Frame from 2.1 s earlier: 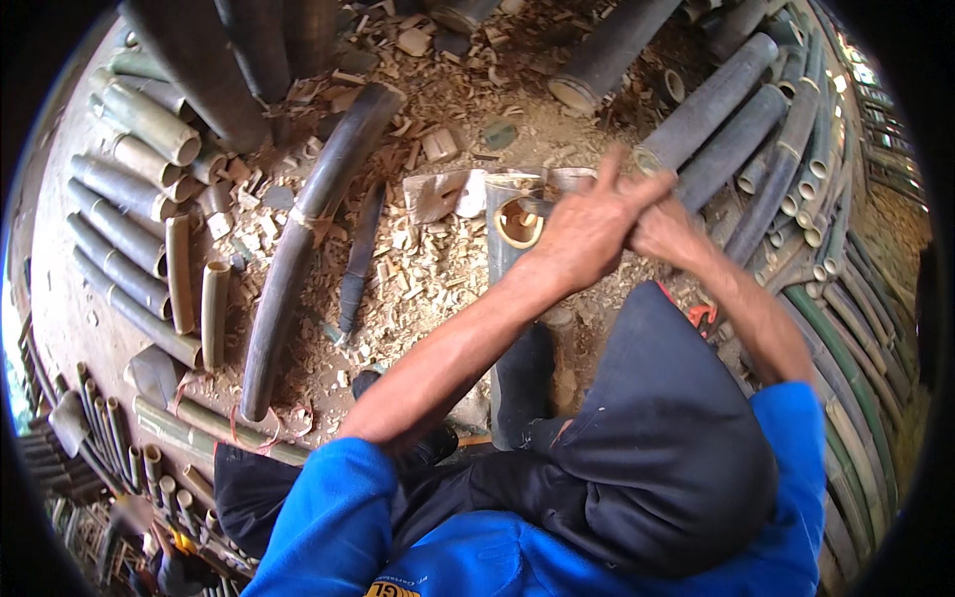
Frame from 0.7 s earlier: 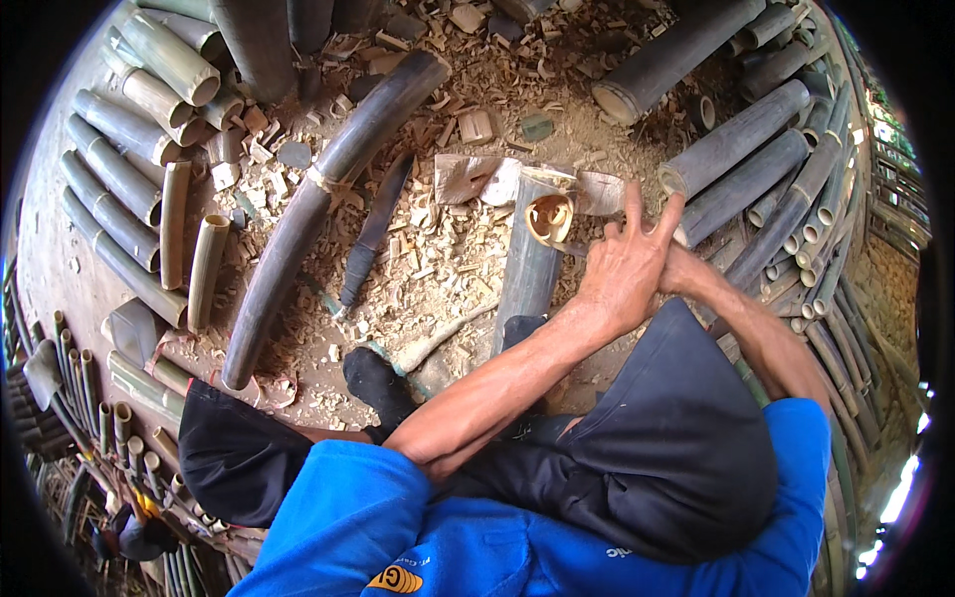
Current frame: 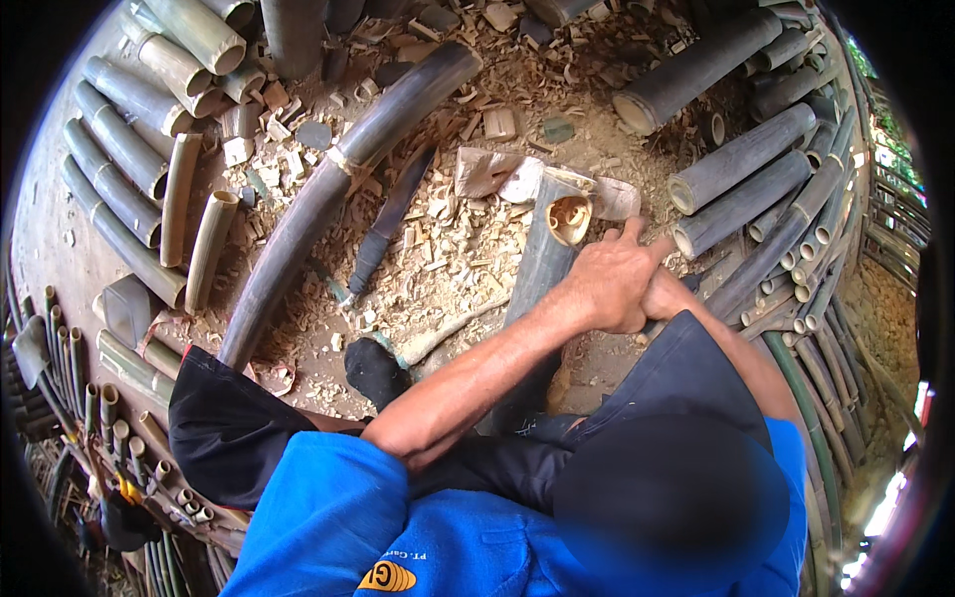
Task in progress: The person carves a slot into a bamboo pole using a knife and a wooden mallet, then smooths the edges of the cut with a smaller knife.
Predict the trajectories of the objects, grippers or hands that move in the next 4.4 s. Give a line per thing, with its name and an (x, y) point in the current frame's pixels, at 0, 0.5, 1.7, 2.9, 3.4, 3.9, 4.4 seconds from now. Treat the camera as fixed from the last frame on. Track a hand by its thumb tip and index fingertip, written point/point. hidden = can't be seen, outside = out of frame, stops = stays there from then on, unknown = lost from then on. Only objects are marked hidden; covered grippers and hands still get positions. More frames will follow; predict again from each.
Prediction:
broad curved knife with black-wrapped wooden handle: (562, 304) (542, 315) (519, 273) (550, 286) (587, 205) (607, 226) (657, 151)
left hand: (624, 295)/(654, 238) (495, 374)/(497, 309) (506, 335)/(480, 313) (517, 339)/(516, 322) (645, 233)/(707, 195) (648, 280)/(691, 263) (629, 198)/(628, 108)
right hand: (595, 281)/(586, 259) (567, 283)/(540, 286) (535, 246)/(524, 264) (542, 272)/(517, 261) (632, 217)/(630, 186) (649, 234)/(648, 224) (602, 169)/(604, 156)

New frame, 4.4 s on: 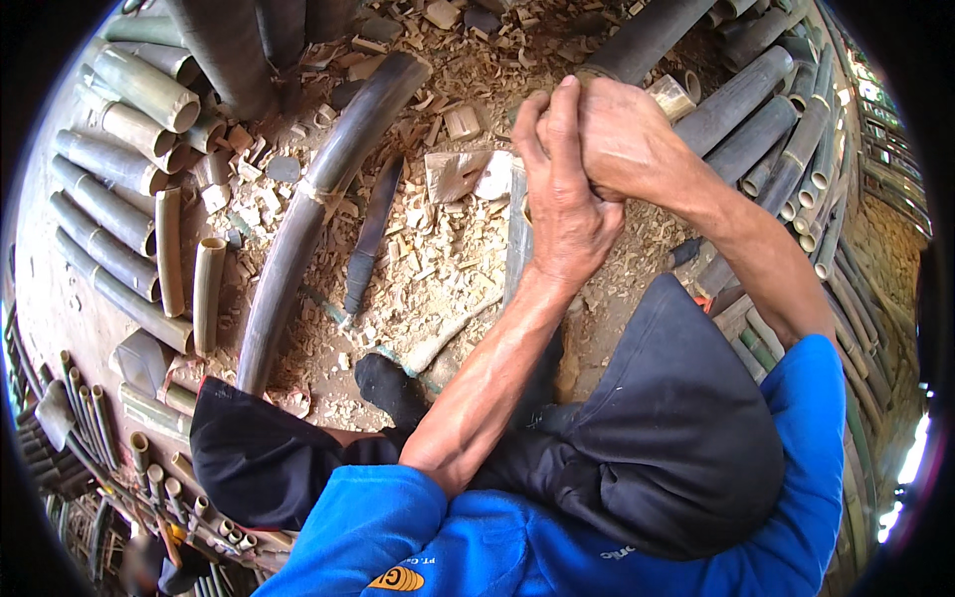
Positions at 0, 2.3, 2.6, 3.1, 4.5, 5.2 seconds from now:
broad curved knife with black-wrapped wooden handle: (627, 127) (595, 264) (603, 265) (603, 270) (618, 302) (511, 276)
long dark bamboo pole with a pale node: (315, 196) (537, 175) (764, 241) (772, 279) (317, 178) (317, 178)
left hand: (605, 181)/(583, 88) (613, 292)/(601, 118) (824, 360)/(886, 263) (802, 385)/(885, 281) (485, 277)/(452, 209) (451, 301)/(449, 280)
right hand: (575, 155)/(574, 141) (581, 282)/(597, 274) (586, 278)/(602, 270) (585, 283)/(603, 276) (630, 266)/(618, 269) (526, 248)/(495, 261)

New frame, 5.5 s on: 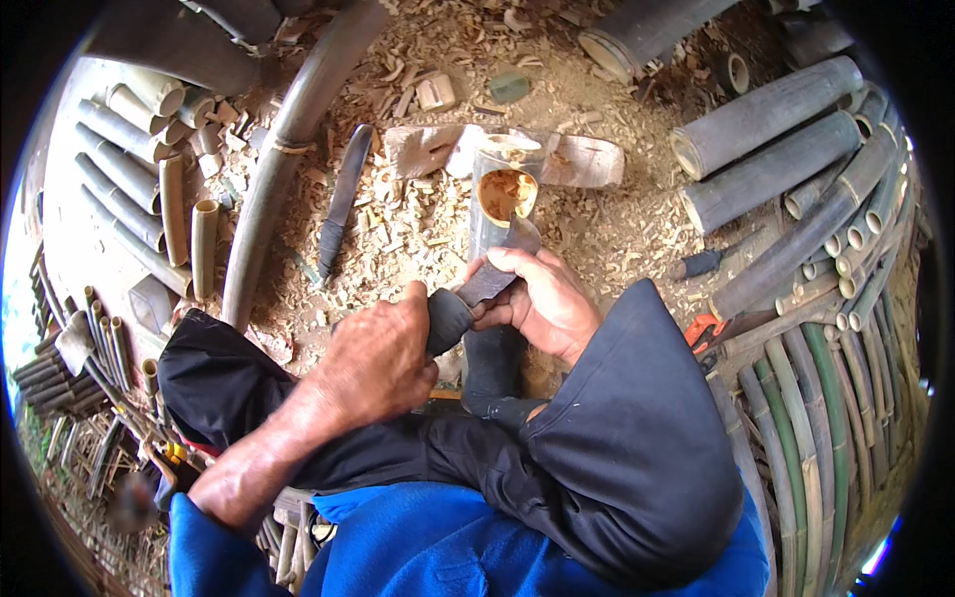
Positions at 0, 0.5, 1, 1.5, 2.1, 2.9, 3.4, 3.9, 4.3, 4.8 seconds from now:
broad curved knife with black-wrapped wooden handle: (475, 293) (512, 296) (471, 221) (498, 272) (560, 177) (557, 225) (537, 232) (499, 291) (449, 234) (482, 291)
left hand: (415, 353)/(403, 311) (515, 363)/(484, 314) (387, 270)/(369, 255) (423, 352)/(418, 342) (621, 205)/(684, 175) (621, 245)/(647, 130) (576, 291)/(660, 227) (466, 352)/(485, 249) (365, 227)/(366, 219) (449, 348)/(439, 316)
right hand: (503, 244)/(474, 262) (510, 263)/(504, 281) (494, 190)/(461, 194) (507, 251)/(470, 254) (629, 180)/(634, 167) (617, 233)/(619, 201) (575, 289)/(568, 258) (510, 269)/(481, 257) (483, 218)/(438, 218) (496, 247)/(483, 273)

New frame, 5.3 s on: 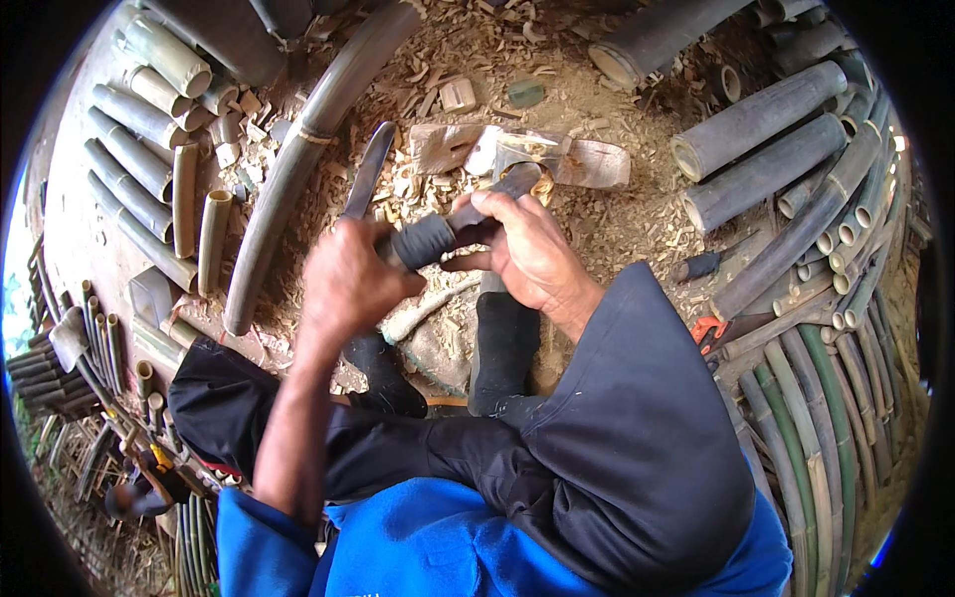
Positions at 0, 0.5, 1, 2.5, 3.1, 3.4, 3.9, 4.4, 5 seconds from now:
broad curved knife with black-wrapped wooden handle: (460, 222) (513, 268) (542, 170) (549, 273) (573, 207) (563, 223) (552, 222) (514, 300) (441, 209)
left hand: (416, 281)/(396, 256) (462, 343)/(460, 320) (621, 219)/(692, 180) (558, 300)/(628, 253) (632, 241)/(657, 138) (630, 243)/(645, 134) (620, 252)/(632, 147) (463, 368)/(460, 284) (367, 237)/(388, 204)
right hand: (484, 194)/(465, 205) (510, 261)/(489, 256) (616, 198)/(609, 162) (541, 226)/(533, 208) (619, 230)/(614, 198) (613, 235)/(602, 201) (605, 248)/(591, 211) (523, 266)/(499, 271) (480, 192)/(445, 205)

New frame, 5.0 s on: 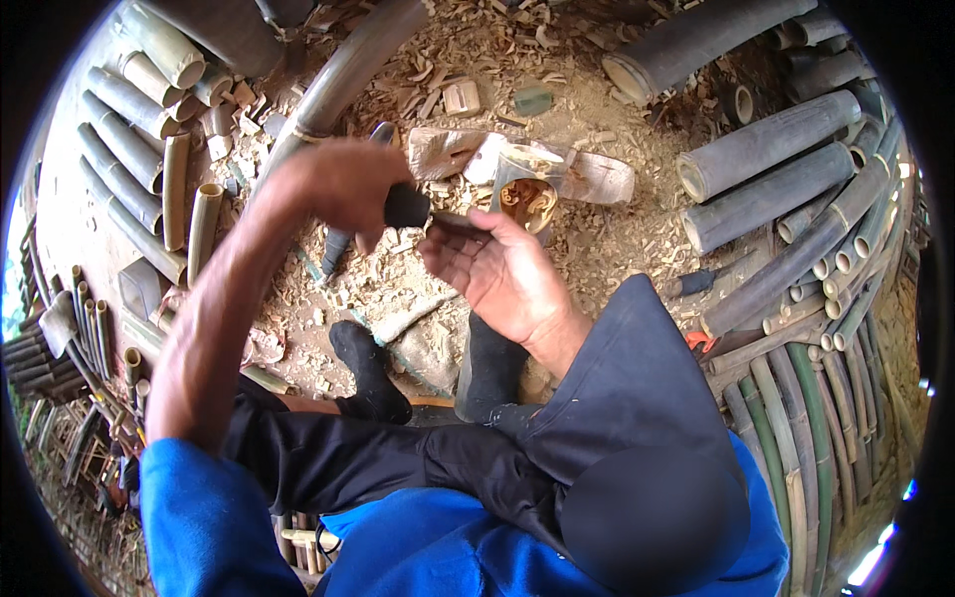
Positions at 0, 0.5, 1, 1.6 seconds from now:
broad curved knife with black-wrapped wooden handle: (440, 218) (610, 299) (596, 255) (582, 277)
long dark bamboo pole with a pale node: (306, 134) (306, 134) (311, 118) (302, 104)
left hand: (364, 246)/(387, 211) (548, 363)/(538, 296) (295, 202)/(265, 161) (278, 194)/(256, 168)
right hand: (482, 207)/(446, 217) (597, 266)/(606, 284) (580, 278)/(609, 267) (613, 354)/(612, 353)

